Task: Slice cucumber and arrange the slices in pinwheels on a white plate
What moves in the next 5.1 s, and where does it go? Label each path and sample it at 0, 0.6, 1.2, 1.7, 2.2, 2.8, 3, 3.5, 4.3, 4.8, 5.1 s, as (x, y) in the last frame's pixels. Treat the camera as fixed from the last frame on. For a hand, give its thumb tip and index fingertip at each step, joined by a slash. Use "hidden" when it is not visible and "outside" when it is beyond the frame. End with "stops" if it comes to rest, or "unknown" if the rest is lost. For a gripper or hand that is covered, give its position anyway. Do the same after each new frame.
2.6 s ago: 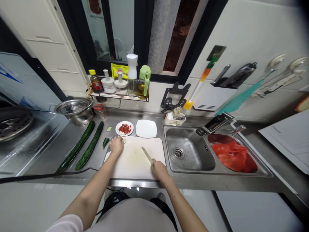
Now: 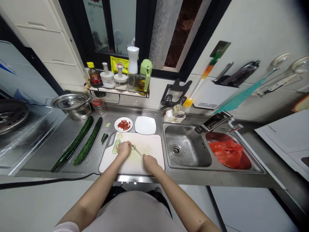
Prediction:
kitchen knife with black handle: (140, 153) (142, 157) (140, 154) (141, 154) (150, 154) (148, 153) (148, 152) (148, 152) (148, 153) (149, 154) (148, 156)
round cucumber slice: (133, 147) (134, 148) (134, 148) (134, 148) (135, 149) (118, 151) (117, 151) (115, 152) stops
round cucumber slice: (120, 137) (120, 137) (120, 137) (120, 137) (120, 137) (120, 137) (120, 137) (120, 137) (121, 136) (130, 150) (131, 150)
left hand: (129, 146)/(131, 145) (131, 147)/(132, 146) (131, 147)/(132, 146) (131, 147)/(132, 146) (133, 147)/(133, 146) (115, 151)/(117, 149) (113, 151)/(114, 149) (112, 151)/(113, 151) (119, 136)/(119, 135) (131, 147)/(133, 148) (130, 144)/(133, 144)
right hand: (147, 160)/(144, 159) (150, 165)/(146, 163) (149, 160)/(145, 158) (150, 158)/(147, 157) (155, 160)/(154, 159) (153, 159)/(152, 159) (153, 159)/(152, 158) (153, 159)/(152, 158) (153, 159)/(152, 159) (155, 161)/(154, 161) (155, 163)/(153, 163)

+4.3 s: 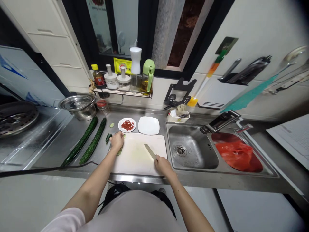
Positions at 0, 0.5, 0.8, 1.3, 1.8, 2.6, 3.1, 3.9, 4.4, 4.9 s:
kitchen knife with black handle: (152, 153) (153, 155) (152, 156) (145, 160) (145, 159) (144, 158) (144, 157) stops
round cucumber slice: (124, 136) (134, 150) stops
left hand: (122, 136)/(123, 135) (134, 148)/(137, 149) (133, 144)/(136, 145) (133, 152)/(133, 148) (133, 151)/(133, 148) (133, 151)/(133, 148) (133, 151)/(133, 148) (134, 151)/(135, 148) (133, 151)/(132, 149) (133, 151)/(132, 148)
right hand: (157, 160)/(155, 160) (159, 162)/(158, 162) (158, 164)/(157, 164) (153, 167)/(151, 166) (153, 167)/(150, 166) (154, 165)/(150, 164) (154, 163)/(150, 162) (150, 160)/(146, 159) (150, 160)/(147, 160) unknown

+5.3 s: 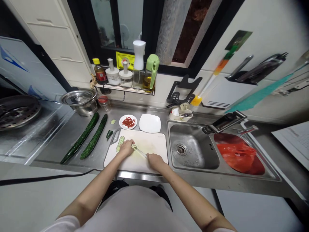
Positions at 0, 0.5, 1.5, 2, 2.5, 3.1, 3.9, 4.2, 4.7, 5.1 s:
kitchen knife with black handle: (142, 153) (144, 154) (166, 151) (166, 150) stops
square white plate: (150, 123) (150, 123) (150, 123) (150, 123) (150, 123) (150, 123) (150, 123) (151, 123) (152, 123) (149, 133)
round cucumber slice: (134, 148) (134, 148) (136, 148) (135, 148) (121, 151) (117, 152) stops
left hand: (132, 149)/(133, 144) (132, 149)/(133, 145) (131, 149)/(134, 145) (135, 148)/(135, 146) (122, 151)/(122, 149) (114, 151)/(116, 148) (140, 131)/(138, 128) (141, 130)/(140, 128) (141, 130)/(141, 128) (137, 143)/(136, 140)
right hand: (151, 159)/(148, 159) (152, 160)/(148, 159) (165, 151)/(166, 147) (165, 150)/(168, 146) (164, 150)/(168, 149) (163, 150)/(167, 148) (162, 129)/(164, 128) (162, 127)/(162, 127) (162, 130)/(161, 127) (162, 139)/(161, 136)

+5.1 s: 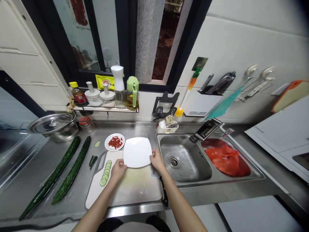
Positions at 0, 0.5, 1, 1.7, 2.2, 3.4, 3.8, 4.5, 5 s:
square white plate: (137, 152) (131, 171) (130, 172) (129, 175) stops
round cucumber slice: (103, 182) (103, 182) (103, 182) (102, 183) (113, 175) (127, 168) (127, 163) (130, 159) (131, 157)
left hand: (125, 165)/(124, 161) (116, 185)/(116, 180) (115, 185)/(115, 179) (102, 184)/(99, 183) (112, 175)/(109, 175) (128, 162)/(127, 160) (129, 163)/(126, 156) (130, 158)/(129, 152) (128, 158)/(128, 154)
right hand: (152, 156)/(150, 152) (148, 175)/(146, 171) (147, 176)/(145, 170) (147, 174)/(148, 166) (138, 172)/(137, 166) (130, 166)/(128, 168) (130, 164)/(129, 165) (133, 159)/(132, 161) (134, 160)/(133, 158)

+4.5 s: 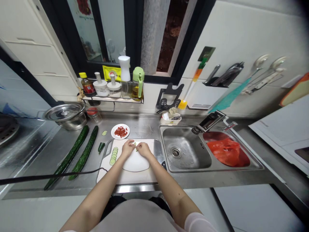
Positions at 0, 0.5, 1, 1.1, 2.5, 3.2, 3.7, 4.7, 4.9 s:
round cucumber slice: (113, 162) (113, 162) (113, 162) (113, 162) (113, 162) (113, 162) (112, 162) (117, 157) (121, 154)
left hand: (135, 145)/(134, 141) (133, 146)/(134, 142) (134, 145)/(135, 143) (134, 145)/(135, 143) (128, 148)/(128, 145) (112, 161)/(108, 162) (112, 162)/(110, 162) (118, 155)/(115, 154) (121, 154)/(119, 151)
right hand: (138, 147)/(137, 149) (139, 147)/(138, 146) (138, 149)/(137, 148) (138, 149)/(137, 148) (140, 150)/(139, 147) (150, 155)/(151, 150) (150, 158)/(150, 152) (149, 157)/(150, 152) (147, 155)/(147, 150)

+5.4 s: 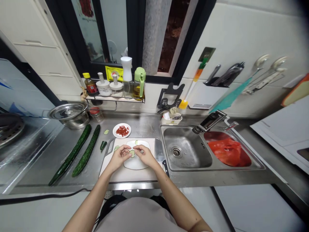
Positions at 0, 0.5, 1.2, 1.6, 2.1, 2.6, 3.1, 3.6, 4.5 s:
round cucumber slice: (132, 153) (133, 150) (134, 149) (134, 149) (135, 149) (137, 146) stops
left hand: (132, 154)/(130, 149) (128, 146)/(131, 150) (134, 151)/(132, 144) (135, 149)/(131, 141) (135, 149)/(132, 142) (135, 145)/(133, 144) (134, 145)/(135, 145) (134, 145)/(135, 145) (136, 144)/(135, 145)
right hand: (135, 150)/(133, 149) (135, 148)/(135, 149) (136, 150)/(136, 151) (135, 150)/(137, 152) (136, 149)/(137, 151) (140, 144)/(140, 145) (140, 142)/(139, 143) (140, 142)/(139, 143) (141, 145)/(142, 144)

